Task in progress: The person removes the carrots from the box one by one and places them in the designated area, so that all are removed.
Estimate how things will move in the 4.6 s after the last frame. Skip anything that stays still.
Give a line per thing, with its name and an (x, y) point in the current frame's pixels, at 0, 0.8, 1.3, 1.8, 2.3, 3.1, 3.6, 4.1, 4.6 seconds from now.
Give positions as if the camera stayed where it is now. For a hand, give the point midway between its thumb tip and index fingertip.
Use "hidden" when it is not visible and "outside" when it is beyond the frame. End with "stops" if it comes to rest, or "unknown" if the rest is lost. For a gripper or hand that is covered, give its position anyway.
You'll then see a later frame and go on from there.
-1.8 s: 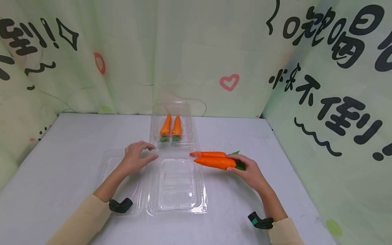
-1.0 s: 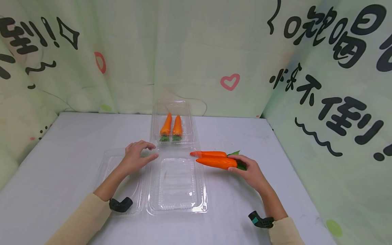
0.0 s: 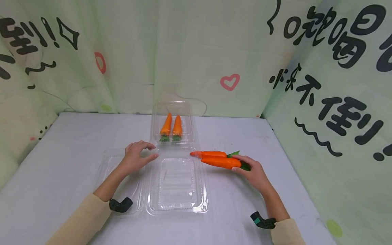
right hand: (236, 161) (237, 161) (234, 162) (233, 163) (231, 164) (233, 162) (232, 158) (229, 152) (223, 150)

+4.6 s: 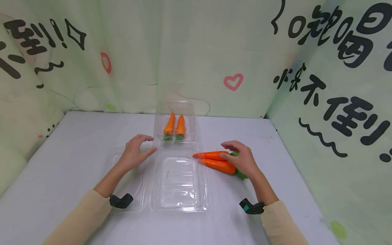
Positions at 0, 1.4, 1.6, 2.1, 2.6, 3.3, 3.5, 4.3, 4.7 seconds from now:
right hand: (225, 149) (213, 143) (211, 142) (209, 141) (206, 139) (204, 138) (203, 138) stops

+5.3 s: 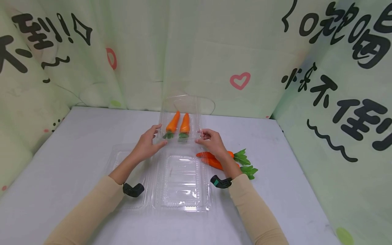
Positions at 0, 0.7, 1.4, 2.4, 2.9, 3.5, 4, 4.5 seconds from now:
clear plastic clamshell box lid: (180, 117) (180, 117) (180, 118) (181, 118) (180, 117) (178, 114) (174, 111) (169, 109)

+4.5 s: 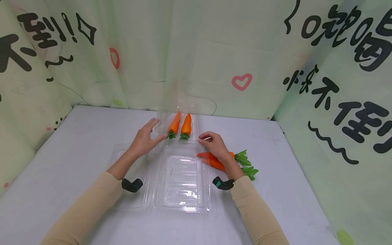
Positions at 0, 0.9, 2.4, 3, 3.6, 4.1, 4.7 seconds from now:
clear plastic clamshell box lid: (171, 109) (167, 107) (155, 105) (147, 107) (142, 110) (139, 113) (135, 118)
left hand: (169, 127) (168, 125) (160, 114) (153, 112) (143, 111) (138, 113) (130, 115)

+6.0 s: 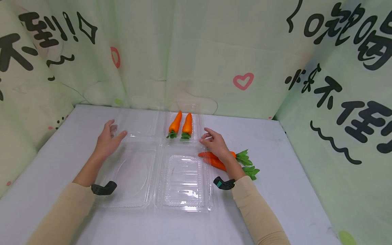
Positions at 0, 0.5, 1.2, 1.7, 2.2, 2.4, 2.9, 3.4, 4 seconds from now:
left hand: (127, 125) (128, 130) (144, 130) (154, 132) (159, 134) (161, 134) stops
right hand: (207, 133) (207, 133) (210, 129) (207, 126) (203, 125) (202, 124) (198, 123) stops

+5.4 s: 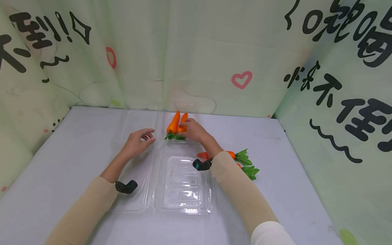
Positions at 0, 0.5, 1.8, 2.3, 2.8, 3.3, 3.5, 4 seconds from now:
short stubby orange carrot: (183, 125) (184, 125) (183, 120) (184, 118) (188, 118) (192, 119) (193, 118) (196, 119)
right hand: (185, 130) (185, 132) (187, 120) (190, 119) (194, 120) (199, 121) (200, 121) (204, 121)

